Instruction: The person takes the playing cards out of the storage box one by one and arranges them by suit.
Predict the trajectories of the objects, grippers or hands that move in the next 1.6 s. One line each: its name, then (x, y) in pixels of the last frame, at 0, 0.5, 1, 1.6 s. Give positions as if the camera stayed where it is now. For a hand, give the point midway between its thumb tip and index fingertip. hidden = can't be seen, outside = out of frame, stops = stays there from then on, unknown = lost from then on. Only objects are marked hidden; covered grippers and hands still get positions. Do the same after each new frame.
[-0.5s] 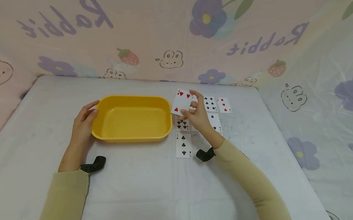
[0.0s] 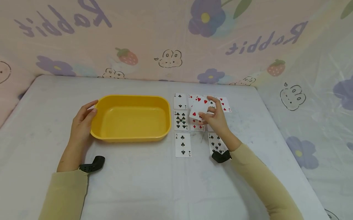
four of hearts playing card: (199, 108) (216, 113) (226, 119) (228, 122)
right hand: (205, 105) (221, 108) (230, 113) (230, 119)

